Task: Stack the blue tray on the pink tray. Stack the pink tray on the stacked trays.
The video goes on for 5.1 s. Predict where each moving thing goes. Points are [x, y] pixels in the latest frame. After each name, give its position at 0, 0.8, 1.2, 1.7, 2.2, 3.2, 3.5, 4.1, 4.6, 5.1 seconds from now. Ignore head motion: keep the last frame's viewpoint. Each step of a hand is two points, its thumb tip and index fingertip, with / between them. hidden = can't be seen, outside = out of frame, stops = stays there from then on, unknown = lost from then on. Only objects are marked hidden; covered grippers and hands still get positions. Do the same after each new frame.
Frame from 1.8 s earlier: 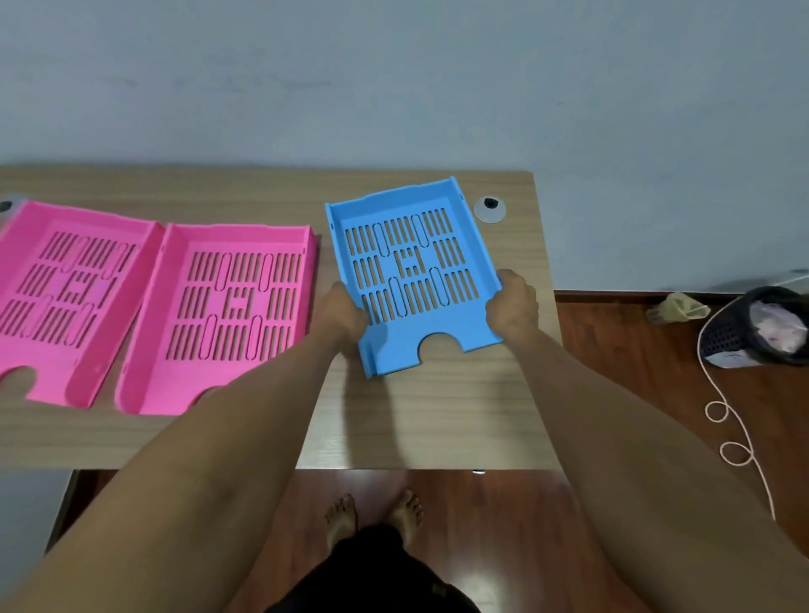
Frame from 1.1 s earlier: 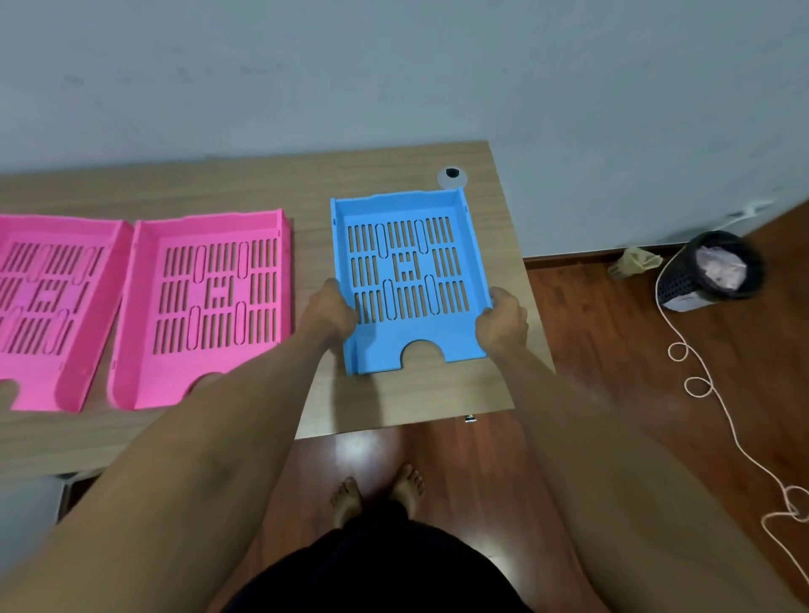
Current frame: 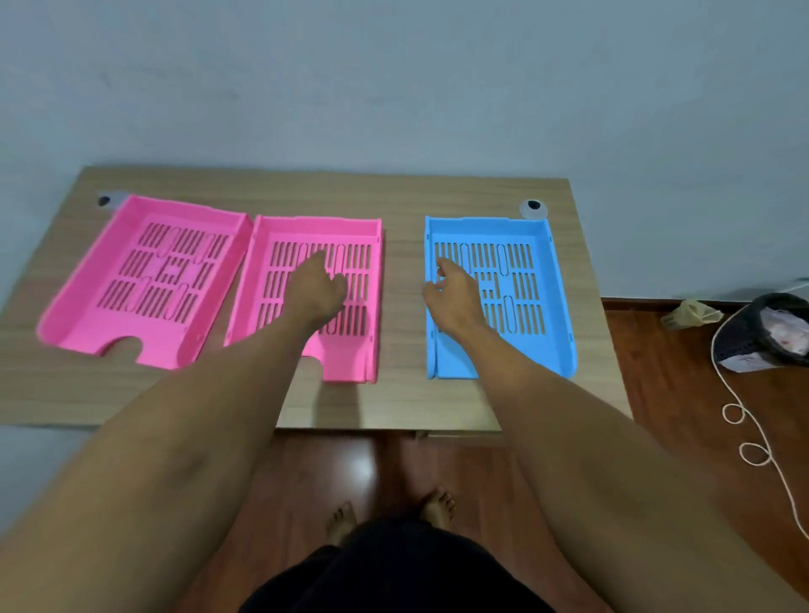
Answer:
pink plastic tray: [313, 291] [315, 291] [342, 260] [451, 260] [490, 275] stops
left hand: [340, 275]/[320, 252] [225, 339]/[232, 328] [250, 308]/[258, 298] [369, 309]/[378, 304] [422, 321]/[428, 319] [438, 315]/[443, 311] [436, 315]/[441, 310] [357, 296]/[337, 285] [135, 291]/[131, 274] [41, 314]/[37, 304]
right hand: [429, 285]/[440, 262] [372, 349]/[366, 326] [409, 329]/[402, 303] [545, 326]/[530, 298] [584, 330]/[570, 306] [587, 315]/[567, 310] [585, 317]/[568, 310] [482, 284]/[481, 265] [266, 303]/[278, 285] [171, 328]/[187, 318]

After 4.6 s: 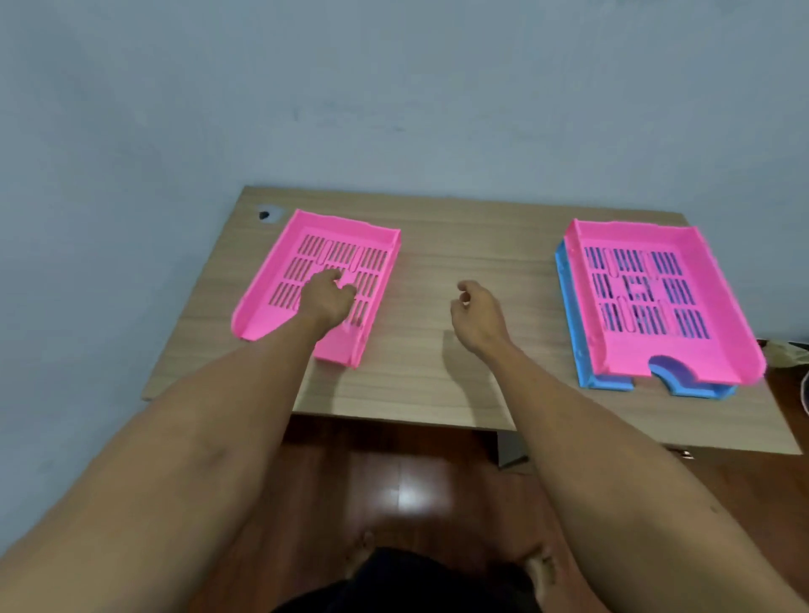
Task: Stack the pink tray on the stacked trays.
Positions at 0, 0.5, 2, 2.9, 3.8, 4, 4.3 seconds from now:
pink plastic tray: [329, 281] [329, 281] [484, 234] [677, 280] [685, 283] [689, 281] [682, 280]
left hand: [351, 287]/[337, 273] [249, 305]/[236, 297] [405, 280]/[419, 259] [615, 315]/[621, 300] [618, 305]/[615, 310] [630, 295]/[619, 309] [629, 301]/[612, 320]
right hand: [457, 304]/[459, 290] [357, 324]/[363, 317] [574, 291]/[560, 271] [785, 326]/[752, 309] [767, 314]/[740, 320] [776, 300]/[732, 316] [768, 307]/[721, 322]

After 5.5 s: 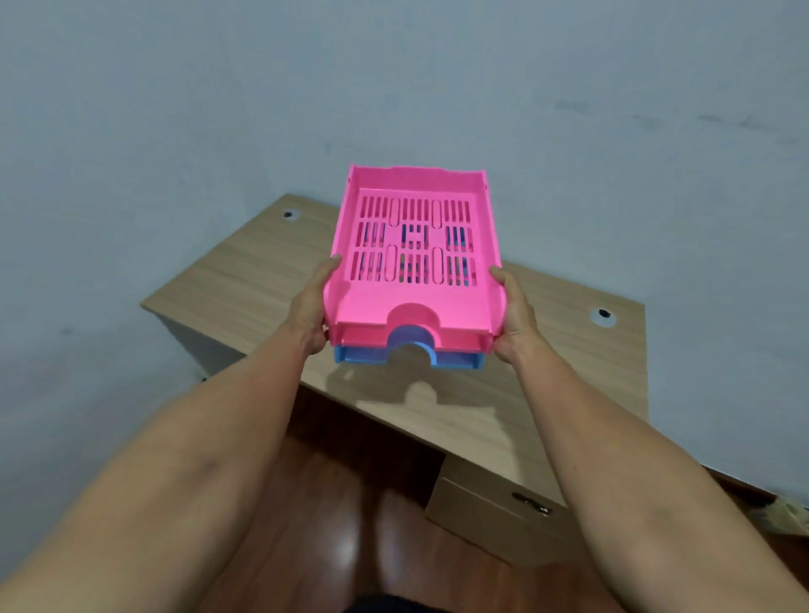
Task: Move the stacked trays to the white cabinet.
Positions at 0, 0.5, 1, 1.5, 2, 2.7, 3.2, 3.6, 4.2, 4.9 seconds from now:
blue plastic tray: [411, 286] [181, 343] outside hidden hidden hidden hidden hidden hidden hidden
pink plastic tray: [412, 264] [164, 320] outside hidden hidden hidden hidden hidden hidden hidden
pink plastic tray: [413, 244] [127, 304] outside hidden hidden hidden hidden hidden hidden hidden
left hand: [346, 258]/[359, 274] outside/[57, 364] unknown
right hand: [476, 271]/[473, 283] [229, 314]/[250, 318] outside unknown

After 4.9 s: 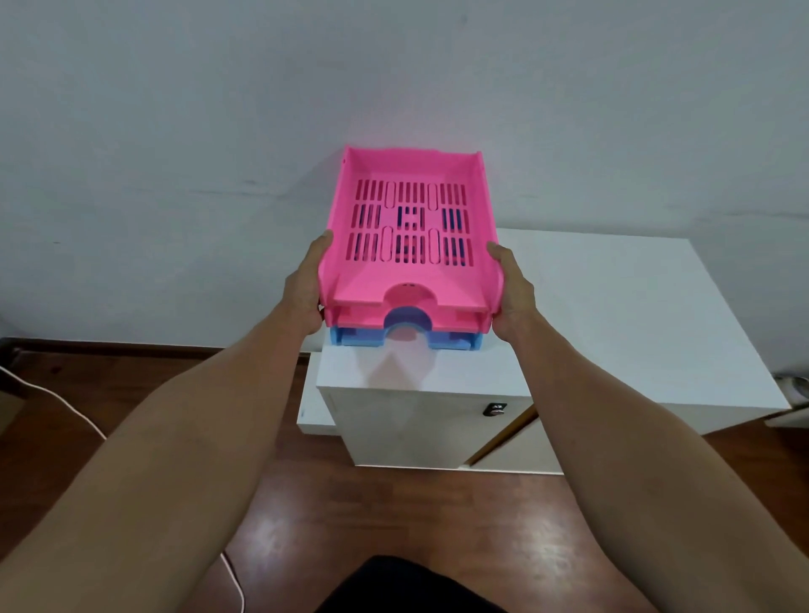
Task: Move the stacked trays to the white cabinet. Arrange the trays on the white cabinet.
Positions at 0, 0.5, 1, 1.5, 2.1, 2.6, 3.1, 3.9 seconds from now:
pink plastic tray: [411, 225] [408, 224] [408, 227] [418, 223] [573, 237] [614, 296] [579, 323] [549, 281]
left hand: [336, 236]/[342, 254] [334, 231]/[342, 253] [327, 253]/[332, 251] [331, 275]/[346, 254] [486, 311]/[492, 284] [543, 376]/[532, 333] [520, 404]/[509, 359] [495, 339]/[485, 360]
right hand: [478, 249]/[473, 260] [478, 244]/[475, 254] [484, 262]/[492, 273] [512, 290]/[490, 274] [697, 326]/[668, 304] [743, 385]/[736, 373] [695, 406]/[680, 389] [639, 353]/[630, 339]

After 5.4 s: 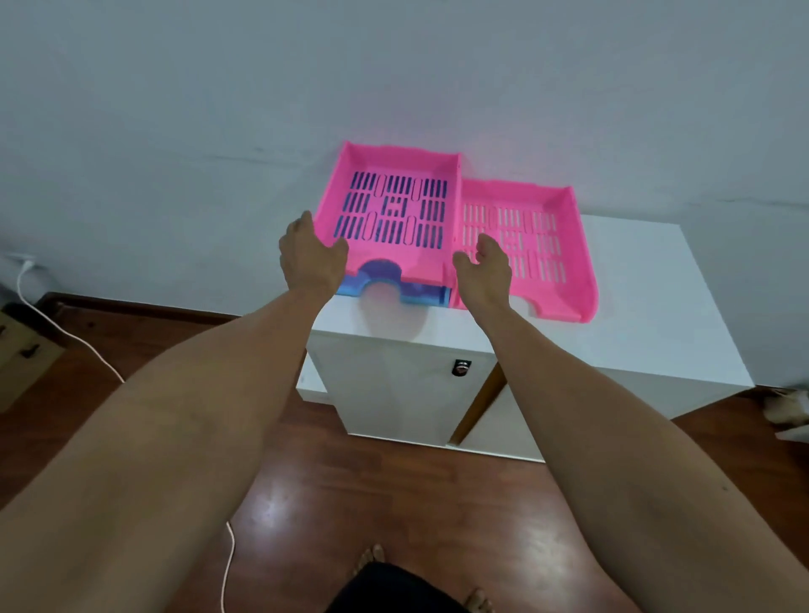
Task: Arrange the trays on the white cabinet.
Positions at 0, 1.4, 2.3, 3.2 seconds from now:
pink plastic tray: [393, 212] [505, 202] [664, 235] [641, 256]
left hand: [339, 242]/[310, 222] [416, 249]/[427, 235] [607, 286]/[597, 264] [599, 301]/[572, 269]
right hand: [460, 255]/[485, 237] [599, 285]/[579, 257] [790, 314]/[757, 282] [738, 329]/[726, 298]

